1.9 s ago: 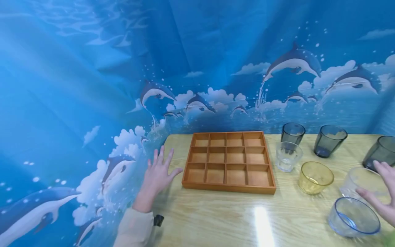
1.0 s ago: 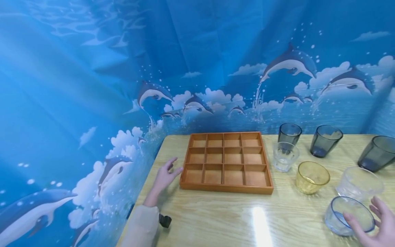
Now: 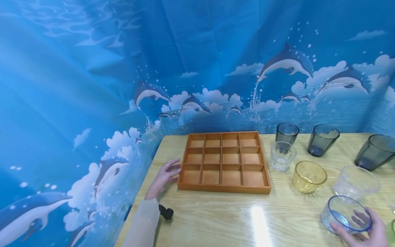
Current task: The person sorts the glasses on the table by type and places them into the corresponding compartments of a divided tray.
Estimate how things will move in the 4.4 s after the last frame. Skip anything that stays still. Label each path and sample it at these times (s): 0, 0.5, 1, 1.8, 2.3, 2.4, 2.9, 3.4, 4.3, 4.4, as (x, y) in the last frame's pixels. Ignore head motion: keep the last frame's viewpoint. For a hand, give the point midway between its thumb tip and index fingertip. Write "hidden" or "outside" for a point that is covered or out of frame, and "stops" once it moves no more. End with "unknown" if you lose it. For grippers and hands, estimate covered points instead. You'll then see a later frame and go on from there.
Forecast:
blue glass: (345, 216) (341, 214) (332, 206) (303, 190) (287, 181) (285, 179) (275, 172) (263, 164) (248, 149) (246, 147)
right hand: (353, 215) (345, 212) (333, 203) (305, 191) (289, 182) (287, 181) (276, 173) (266, 164) (250, 146) (249, 144)

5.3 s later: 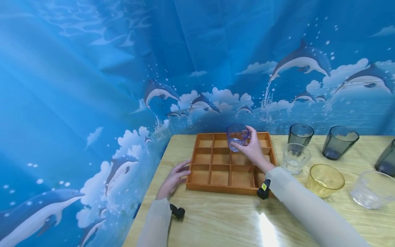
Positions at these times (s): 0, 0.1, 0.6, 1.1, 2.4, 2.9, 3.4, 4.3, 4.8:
blue glass: (238, 137) (236, 136) (229, 133) (224, 133) (221, 139) stops
right hand: (239, 134) (237, 133) (230, 130) (225, 129) (226, 136) (230, 136) (237, 138) (255, 157) (273, 169)

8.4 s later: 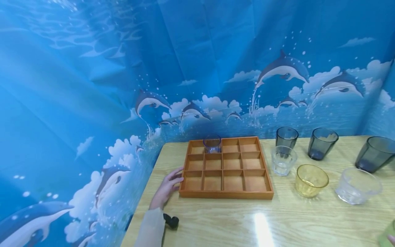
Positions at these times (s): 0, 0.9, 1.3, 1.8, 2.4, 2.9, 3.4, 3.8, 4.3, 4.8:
green glass: hidden (366, 218) (341, 210) (312, 200) (288, 193) (273, 181) (259, 168) (252, 160) (241, 146) (237, 141)

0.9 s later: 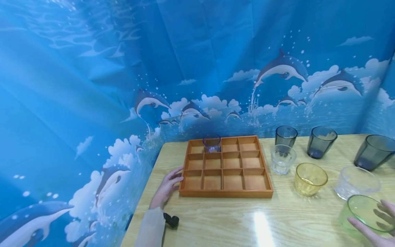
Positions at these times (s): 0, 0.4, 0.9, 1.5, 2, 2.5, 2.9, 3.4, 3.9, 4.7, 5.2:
green glass: (365, 215) (340, 208) (311, 198) (287, 191) (272, 180) (259, 167) (251, 158) (240, 145) (236, 140) (231, 140) (230, 142)
right hand: (371, 210) (343, 201) (310, 196) (285, 191) (271, 179) (258, 164) (250, 154) (239, 139) (235, 134) (229, 135) (230, 138)

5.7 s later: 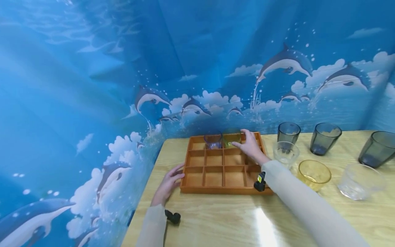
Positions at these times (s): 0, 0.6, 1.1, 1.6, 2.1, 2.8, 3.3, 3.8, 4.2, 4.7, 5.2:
right hand: (237, 135) (240, 140) (253, 152) (275, 159) (308, 158) (334, 166) (329, 173) (326, 177) (321, 178) (316, 177) (315, 176)

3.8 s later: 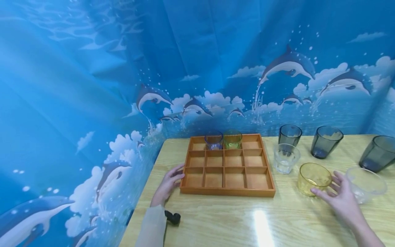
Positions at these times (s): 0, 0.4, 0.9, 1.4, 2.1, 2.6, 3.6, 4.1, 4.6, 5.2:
yellow glass: (314, 179) (314, 179) (315, 179) (314, 179) (314, 179) (313, 177) (282, 160) (262, 152) (256, 143) (253, 134)
right hand: (327, 180) (322, 181) (317, 180) (316, 178) (316, 178) (316, 176) (285, 161) (265, 150) (258, 140) (257, 131)

